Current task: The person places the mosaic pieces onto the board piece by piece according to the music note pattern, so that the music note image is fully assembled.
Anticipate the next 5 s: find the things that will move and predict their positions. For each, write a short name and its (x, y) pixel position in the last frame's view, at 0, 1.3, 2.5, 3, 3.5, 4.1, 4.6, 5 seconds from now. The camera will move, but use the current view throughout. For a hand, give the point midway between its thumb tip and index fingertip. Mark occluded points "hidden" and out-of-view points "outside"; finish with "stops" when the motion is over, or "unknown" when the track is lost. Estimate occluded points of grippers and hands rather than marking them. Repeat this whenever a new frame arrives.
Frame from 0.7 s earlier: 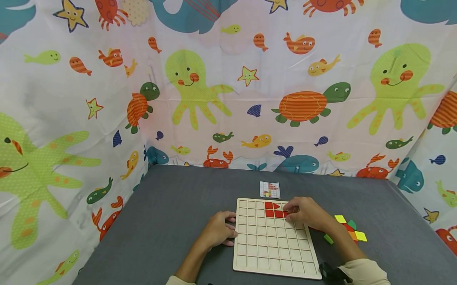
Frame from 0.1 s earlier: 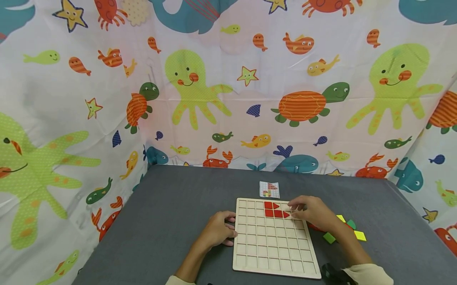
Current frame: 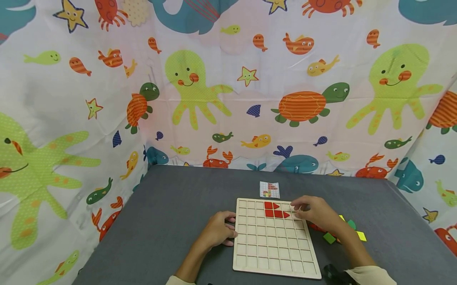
red square tile: hidden (317, 219) (315, 218) (311, 217) (300, 216) (288, 217) (279, 218) (274, 220)
right hand: (292, 209) (315, 216) (314, 218) (309, 216) (299, 217) (289, 217) (279, 217) (274, 219)

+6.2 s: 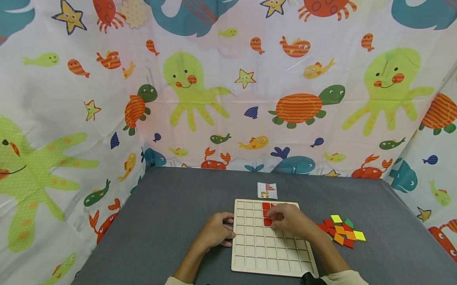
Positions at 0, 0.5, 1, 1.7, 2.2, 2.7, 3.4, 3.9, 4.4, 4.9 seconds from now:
red square tile: (328, 223) (328, 223) (328, 223) (328, 223) (328, 223) (328, 221) (322, 218) (315, 214) (303, 212) (290, 214)
right hand: (270, 221) (284, 219) (299, 214) (322, 214) (326, 215) (327, 216) (324, 216) (316, 213) (303, 211) (292, 213)

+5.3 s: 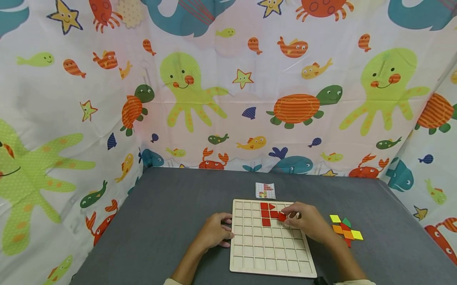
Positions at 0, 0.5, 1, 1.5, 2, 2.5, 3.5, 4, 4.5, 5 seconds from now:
red square tile: (320, 227) (320, 227) (320, 227) (320, 227) (320, 227) (320, 227) (320, 227) (318, 223) (317, 223) (312, 219)
right hand: (284, 216) (279, 220) (277, 220) (277, 221) (284, 219) (297, 214) (316, 219) (318, 220) (318, 222) (310, 219)

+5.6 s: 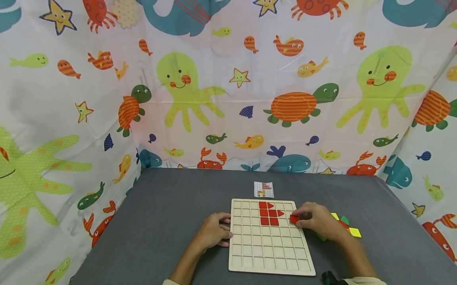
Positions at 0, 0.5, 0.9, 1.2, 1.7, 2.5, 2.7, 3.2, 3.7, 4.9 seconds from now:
red square tile: (294, 219) (287, 221) stops
right hand: (293, 219) (286, 220) (284, 221) (284, 221) (285, 220) (297, 217) (301, 218) (304, 222) stops

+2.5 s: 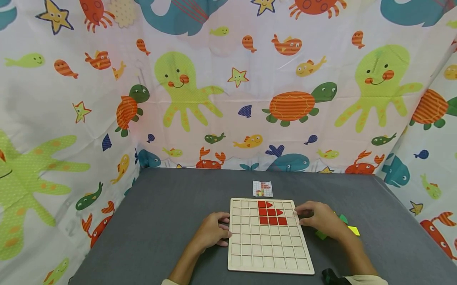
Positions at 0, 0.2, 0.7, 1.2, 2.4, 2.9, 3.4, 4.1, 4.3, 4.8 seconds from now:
red triangle tile: (305, 224) (305, 224) (305, 224) (306, 223) (305, 220) (298, 220) (293, 220) stops
right hand: (296, 216) (300, 217) (303, 221) (303, 221) (302, 221) (296, 221) (290, 221) stops

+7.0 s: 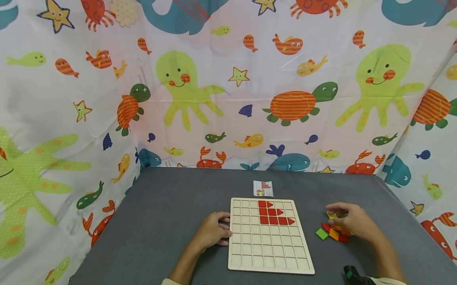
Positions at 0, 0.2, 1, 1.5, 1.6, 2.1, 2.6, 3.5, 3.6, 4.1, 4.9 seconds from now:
orange square tile: (336, 226) (336, 226) (333, 223) (333, 221) (332, 220) (320, 217) (302, 216) (280, 220) (277, 221) (271, 223) (267, 229)
right hand: (326, 213) (329, 216) (333, 221) (333, 219) (332, 219) (319, 216) (301, 216) (279, 218) (277, 219) (270, 222) (267, 228)

